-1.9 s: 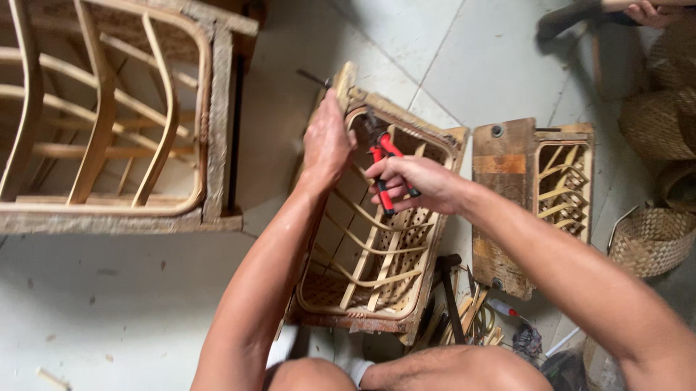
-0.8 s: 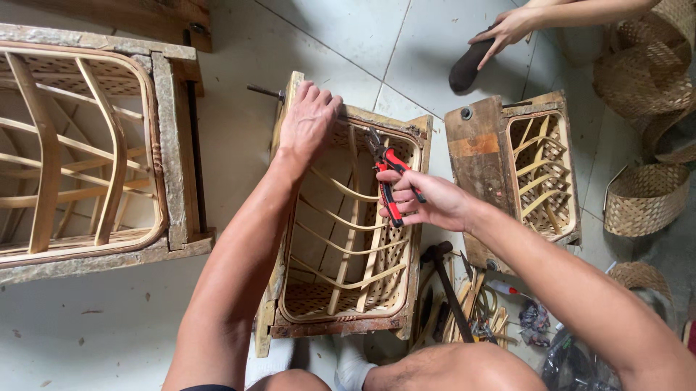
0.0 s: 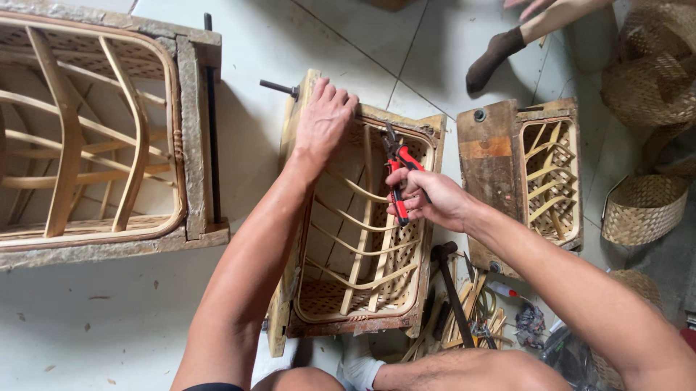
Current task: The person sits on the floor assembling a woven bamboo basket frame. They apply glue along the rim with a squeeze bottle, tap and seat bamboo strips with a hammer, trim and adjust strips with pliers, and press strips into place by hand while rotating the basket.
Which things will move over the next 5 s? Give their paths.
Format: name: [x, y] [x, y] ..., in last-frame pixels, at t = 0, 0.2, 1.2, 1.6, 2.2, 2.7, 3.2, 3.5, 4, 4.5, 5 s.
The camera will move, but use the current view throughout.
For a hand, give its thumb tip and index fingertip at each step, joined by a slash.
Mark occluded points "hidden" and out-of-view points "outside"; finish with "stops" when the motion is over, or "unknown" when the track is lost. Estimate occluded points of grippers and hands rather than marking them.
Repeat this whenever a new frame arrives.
red-handled pliers: [399, 165] [401, 163] [434, 177] [428, 175] [447, 183] [443, 182] [475, 258] [467, 269] [455, 265] [418, 293] hidden
large bamboo basket in wooden mold: [87, 133] [87, 133] [87, 133] [87, 133] [87, 133] [87, 133] [87, 133] [87, 133] [87, 133] [3, 126] outside
left hand: [345, 106]/[352, 93] [344, 108]/[352, 96] [363, 120]/[393, 97] [377, 121]/[387, 110] [374, 118]/[386, 107] [372, 115]/[394, 101] [248, 275]/[246, 258] [240, 313]/[231, 292] [226, 293]/[207, 272] [13, 181]/outside [105, 204]/[47, 199]
right hand: [409, 187]/[392, 183] [413, 189]/[406, 188] [434, 197]/[414, 183] [428, 199]/[409, 193] [446, 206]/[418, 195] [442, 201]/[419, 196] [454, 281]/[449, 278] [439, 275]/[458, 273] [430, 276]/[448, 273] [409, 300]/[418, 292] [403, 340]/[418, 327]

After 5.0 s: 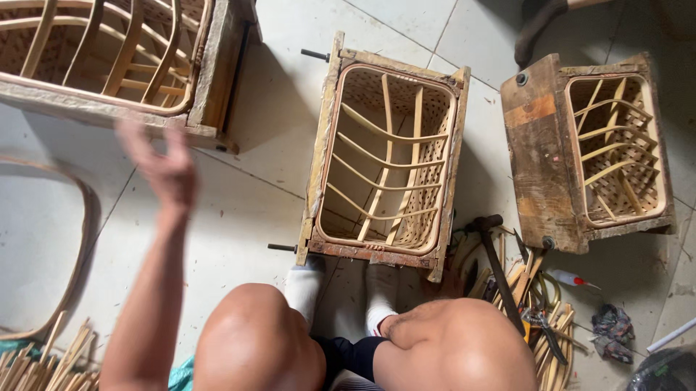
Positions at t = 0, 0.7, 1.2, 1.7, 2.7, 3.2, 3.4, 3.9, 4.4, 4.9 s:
medium bamboo basket in wooden mold: [386, 160] [381, 164] [374, 155] [377, 150] [376, 152] [375, 150] [374, 153] [375, 152] stops
dark ball-peen hammer: [496, 267] [496, 267] [496, 267] [492, 258] [486, 213] [478, 181] [480, 175] [477, 108] [415, 70] [347, 56]
large bamboo basket in wooden mold: [107, 49] [169, 72] stops
left hand: [185, 122]/[153, 114] [336, 262]/[334, 238] [317, 262]/[350, 243] [328, 243]/[324, 212] [312, 226]/[299, 195] [312, 230]/[299, 199] [312, 221]/[301, 195] [313, 214]/[302, 189] [316, 203]/[303, 179] [318, 200]/[305, 178]
right hand: [443, 316]/[461, 305] [418, 290]/[441, 271] [465, 257]/[470, 246] [478, 244]/[488, 239] [476, 210]/[468, 212] [466, 181]/[462, 174] [467, 173]/[465, 165] [467, 92]/[464, 113] [402, 62]/[403, 81] [342, 65]/[338, 59]

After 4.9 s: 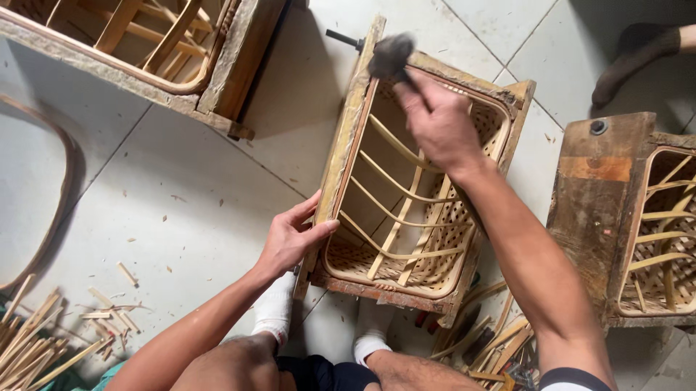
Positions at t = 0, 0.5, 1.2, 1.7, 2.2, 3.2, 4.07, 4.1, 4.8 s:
medium bamboo basket in wooden mold: [411, 182] [410, 181] [408, 194] [409, 194] [388, 194] [380, 205] [393, 197] stops
dark ball-peen hammer: [426, 114] [389, 172] [494, 356] [490, 299] [507, 268] stops
left hand: [332, 225]/[321, 190] [329, 218]/[324, 186] [304, 198]/[308, 188] [357, 124]/[361, 104] [441, 94]/[469, 82] [437, 114]/[475, 100] [388, 102]/[426, 84] [391, 104]/[427, 85] [405, 107]/[435, 88]
right hand: [401, 84]/[396, 70] [377, 158]/[367, 134] [479, 335]/[493, 334] [479, 281]/[484, 274] [512, 245]/[522, 237] [463, 126]/[466, 101] [404, 126]/[406, 126] [404, 122]/[406, 124] [410, 99]/[407, 114]

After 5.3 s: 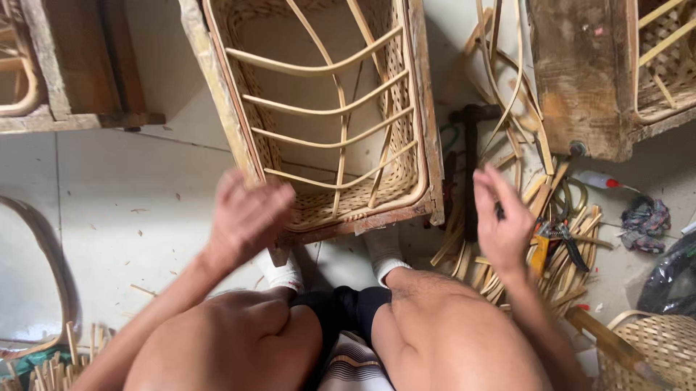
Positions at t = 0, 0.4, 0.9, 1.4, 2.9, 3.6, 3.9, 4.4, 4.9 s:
medium bamboo basket in wooden mold: [322, 103] [328, 109] [318, 97] [327, 107] [326, 89] [328, 84] [327, 84] [330, 81] [331, 78]
dark ball-peen hammer: [471, 157] [471, 157] [472, 157] [509, 192] [477, 126] [490, 50] outside outside outside
left hand: [282, 196]/[289, 182] [297, 245]/[321, 220] [301, 245]/[322, 223] [304, 240]/[321, 216] [270, 182]/[249, 142] [271, 183]/[247, 144] [270, 183]/[247, 145] [271, 177]/[248, 143] [271, 168]/[252, 137]
right hand: [481, 181]/[489, 158] [445, 221]/[460, 204] [472, 165]/[481, 151] [497, 179]/[496, 183] [456, 114]/[454, 109] [467, 36]/[460, 40] outside outside outside

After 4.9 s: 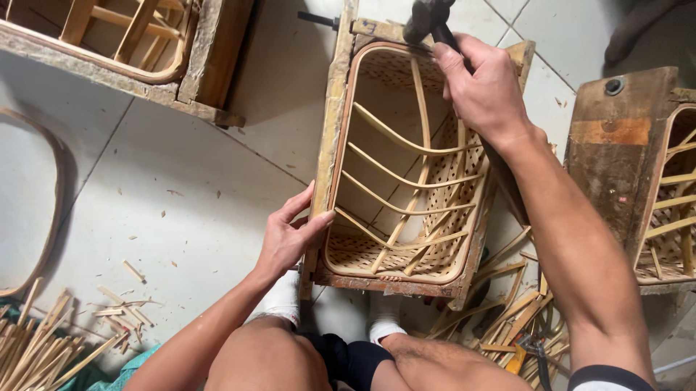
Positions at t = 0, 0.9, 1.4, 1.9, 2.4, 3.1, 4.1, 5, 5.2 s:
medium bamboo basket in wooden mold: [408, 163] [418, 157] [419, 164] [407, 166] [391, 161] [396, 168] [380, 191] stops
dark ball-peen hammer: [465, 87] [385, 172] [454, 290] [476, 313] [470, 286] [532, 194] [541, 238] [479, 173] [469, 169]
left hand: [328, 217]/[317, 181] [290, 197]/[315, 190] [227, 144]/[234, 136] [371, 59]/[374, 28] [366, 60]/[337, 35] [291, 156]/[263, 151] [258, 226]/[257, 208] [262, 229]/[260, 205] [266, 228]/[262, 205]
right hand: [438, 51]/[434, 61] [365, 179]/[352, 151] [436, 303]/[434, 279] [445, 311]/[464, 309] [456, 290]/[461, 301] [522, 204]/[531, 202] [555, 223]/[540, 227] [466, 162]/[461, 161] [451, 153]/[448, 141]

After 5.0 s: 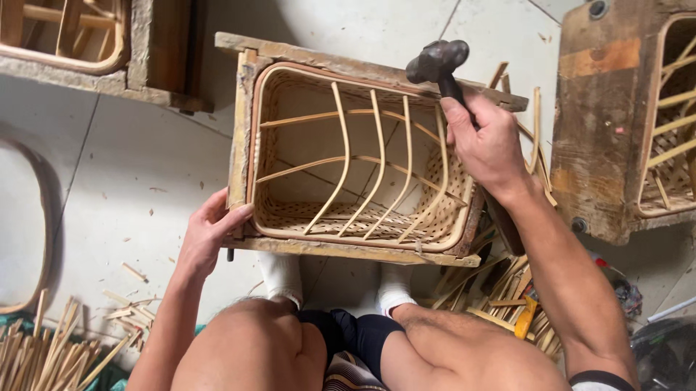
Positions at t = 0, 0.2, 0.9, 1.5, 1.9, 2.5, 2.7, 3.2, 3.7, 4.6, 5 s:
medium bamboo basket in wooden mold: [361, 156] [366, 158] [373, 156] [380, 147] [376, 156] [368, 167] [368, 167] [372, 160] [382, 161] [348, 167] [357, 160]
dark ball-peen hammer: [465, 122] [459, 120] [397, 95] [326, 128] [373, 248] [423, 296] [422, 284] stops
left hand: [246, 210]/[243, 188] [250, 209]/[246, 188] [256, 201]/[251, 185] [240, 195]/[245, 181] [253, 234]/[235, 206] [289, 244]/[311, 234] [297, 252]/[297, 224] [228, 211]/[230, 196] [251, 209]/[243, 182] [257, 251]/[267, 231] [281, 251]/[279, 221]
right hand: [443, 106]/[440, 108] [425, 99]/[421, 87] [338, 79]/[329, 58] [285, 142]/[272, 114] [355, 278]/[343, 247] outside outside [423, 379]/[412, 349] [412, 364]/[397, 331] [560, 313]/[572, 313] [581, 241]/[598, 241]

